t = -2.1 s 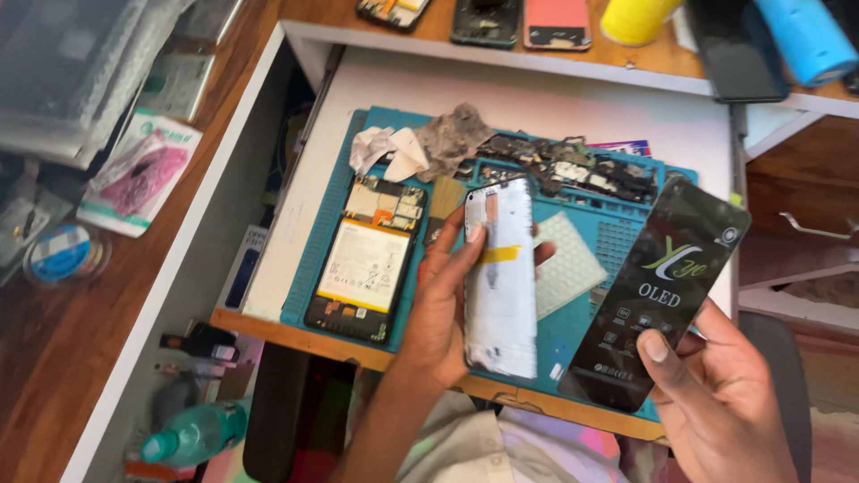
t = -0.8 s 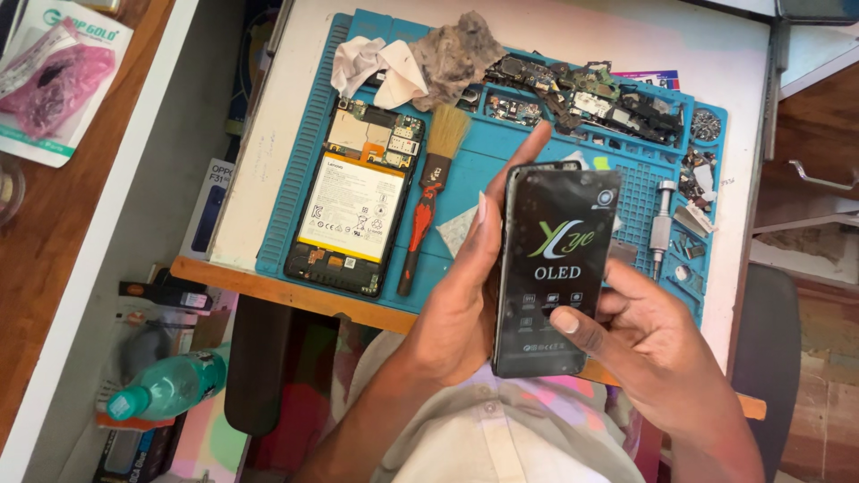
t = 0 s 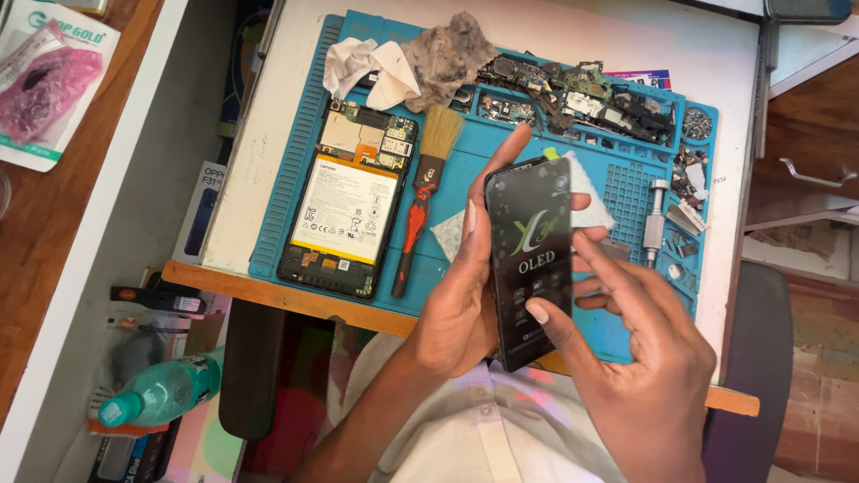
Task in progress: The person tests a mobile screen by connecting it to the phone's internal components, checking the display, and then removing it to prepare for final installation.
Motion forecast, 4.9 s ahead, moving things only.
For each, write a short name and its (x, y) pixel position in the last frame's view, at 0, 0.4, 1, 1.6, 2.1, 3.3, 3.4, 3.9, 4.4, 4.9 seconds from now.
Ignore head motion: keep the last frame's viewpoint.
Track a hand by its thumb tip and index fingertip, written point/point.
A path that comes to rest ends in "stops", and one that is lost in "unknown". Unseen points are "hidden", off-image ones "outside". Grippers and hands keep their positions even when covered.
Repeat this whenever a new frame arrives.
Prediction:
black OLED replacement screen: (534, 262) (531, 259) (526, 261) (513, 250) hidden hidden hidden hidden hidden (541, 273)
opened phone body with black batteries: (529, 262) (526, 260) (519, 255) (513, 250) (469, 236) (468, 247) (469, 247) (474, 247) (513, 260) (537, 277)
left hand: (460, 208)/(514, 140) (480, 212)/(516, 139) (509, 218)/(514, 131) (471, 205)/(437, 148) (461, 199)/(501, 137) (481, 240)/(526, 165) (484, 245)/(528, 167) (487, 226)/(535, 162) (541, 267)/(581, 190) (561, 291)/(580, 268)
right hand: (538, 307)/(580, 235) (532, 296)/(572, 233) (553, 352)/(592, 300) (560, 322)/(569, 286) (542, 318)/(524, 283) (558, 313)/(543, 284) (556, 314)/(540, 285) (550, 314)/(533, 290) (641, 246)/(650, 187) (589, 255)/(582, 219)

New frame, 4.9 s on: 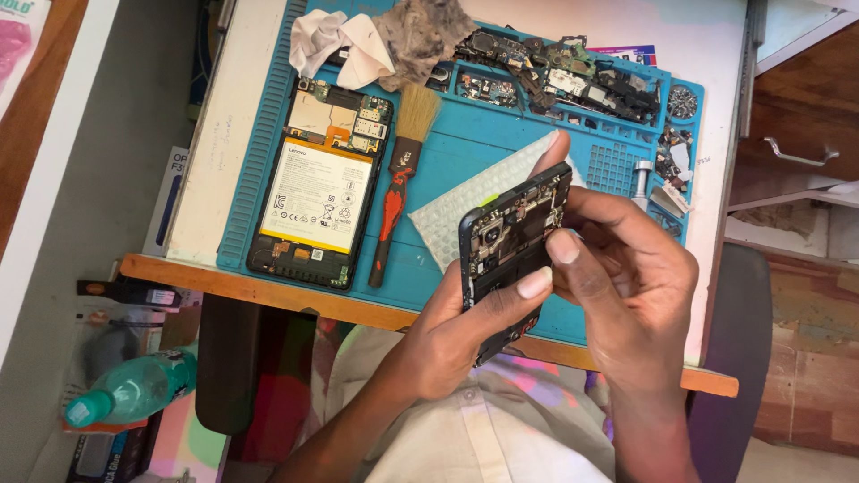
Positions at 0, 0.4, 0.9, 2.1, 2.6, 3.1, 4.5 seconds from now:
black OLED replacement screen: (517, 258) (525, 255) (529, 256) (496, 235) (512, 231) stops
opened phone body with black batteries: (513, 262) (521, 257) (525, 258) (501, 234) (513, 234) hidden hidden
left hand: (536, 275)/(557, 252) (547, 274)/(548, 178) (557, 275)/(556, 209) (528, 298)/(468, 135) (527, 308)/(490, 142) (527, 295)/(505, 146) (513, 292)/(516, 157)
right hand: (566, 238)/(559, 200) (565, 230)/(560, 203) (566, 233)/(563, 201) (531, 272)/(524, 229) (535, 296)/(543, 252) (533, 298)/(543, 259) (530, 295)/(548, 259)

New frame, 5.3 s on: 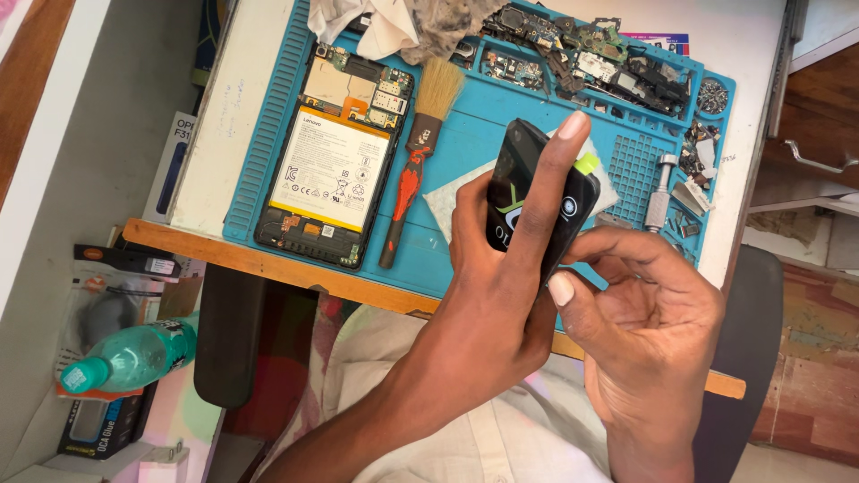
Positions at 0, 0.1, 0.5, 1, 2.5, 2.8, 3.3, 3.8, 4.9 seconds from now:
black OLED replacement screen: (540, 217) (539, 218) (538, 219) (537, 218) (544, 219) (543, 219) (561, 229) (517, 297) (506, 298)
left hand: (534, 287)/(570, 135) (534, 287)/(569, 139) (535, 287)/(565, 147) (532, 293)/(564, 140) (547, 292)/(575, 153) (542, 302)/(576, 150) (562, 297)/(489, 95) (500, 316)/(518, 293) (555, 271)/(546, 253)
right hand: (556, 288)/(580, 250) (555, 289)/(579, 251) (555, 291)/(580, 250) (555, 289)/(576, 241) (559, 281)/(578, 242) (558, 284)/(579, 236) (590, 264)/(625, 206) (539, 352)/(612, 264) (576, 316)/(560, 288)

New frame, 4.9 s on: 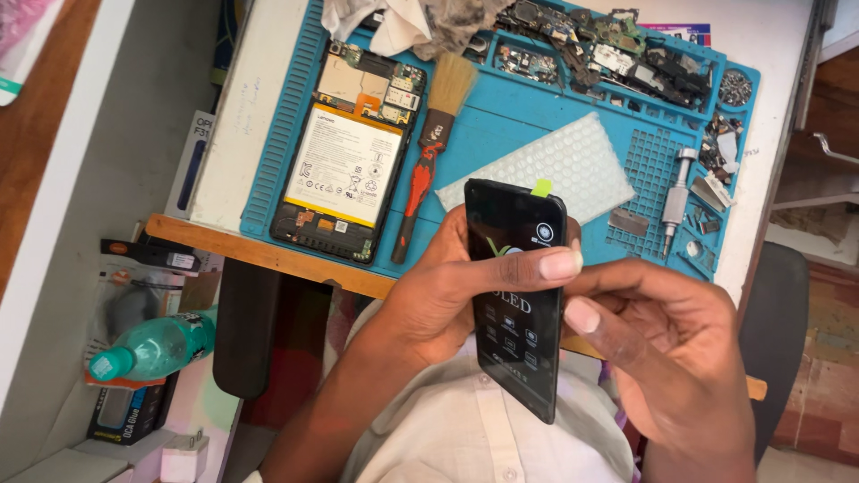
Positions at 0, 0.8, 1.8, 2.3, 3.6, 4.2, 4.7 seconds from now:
black OLED replacement screen: (517, 295) (513, 283) (515, 283) (518, 285) (520, 284) (579, 215) (575, 214)
left hand: (565, 268)/(558, 250) (564, 265)/(550, 239) (572, 281)/(557, 255) (575, 284)/(560, 260) (590, 278)/(568, 243) (666, 191)/(637, 175) (659, 184)/(626, 163)
right hand: (589, 314)/(573, 285) (578, 316)/(569, 299) (580, 322)/(571, 299) (580, 321)/(571, 299) (586, 315)/(577, 298) (644, 234)/(632, 222) (637, 227)/(621, 222)

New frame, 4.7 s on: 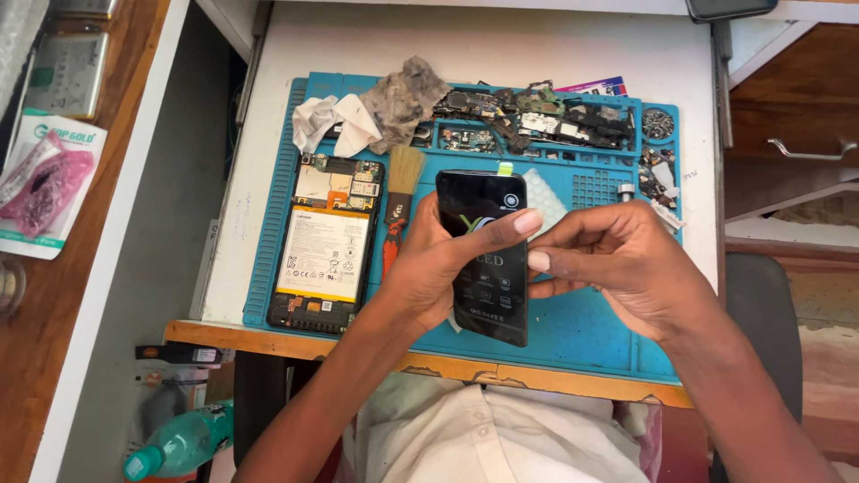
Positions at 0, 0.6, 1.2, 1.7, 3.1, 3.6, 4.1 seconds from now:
left hand: (525, 225)/(510, 209) (525, 228)/(506, 201) (525, 229)/(506, 201) (525, 228)/(507, 199) (517, 219)/(506, 211) (519, 220)/(505, 209) (489, 190)/(489, 181)
right hand: (544, 256)/(535, 253) (544, 256)/(535, 255) (543, 256)/(533, 257) (543, 256)/(533, 257) (544, 258)/(528, 252) (541, 258)/(528, 255) (529, 259)/(505, 248)

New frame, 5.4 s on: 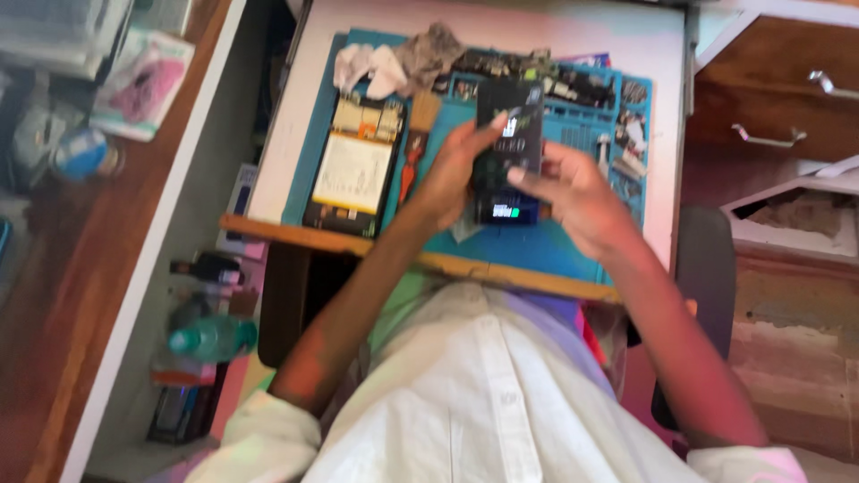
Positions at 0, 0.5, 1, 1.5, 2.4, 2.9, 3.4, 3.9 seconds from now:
black OLED replacement screen: (507, 153) (496, 121) (490, 131) (472, 136) (470, 145) (467, 140) (466, 143) (466, 147)
left hand: (498, 115)/(520, 118) (485, 84)/(517, 94) (488, 96)/(512, 108) (473, 100)/(495, 110) (468, 107)/(487, 117) (462, 102)/(484, 115) (462, 103)/(482, 117) (462, 109)/(479, 121)
right hand: (510, 174)/(501, 151) (679, 110)/(658, 101) (823, 120)/(817, 99) (683, 131)/(665, 91) (523, 75)/(509, 89) (607, 55)/(587, 52) (673, 40)/(650, 48) (620, 52)/(601, 56)

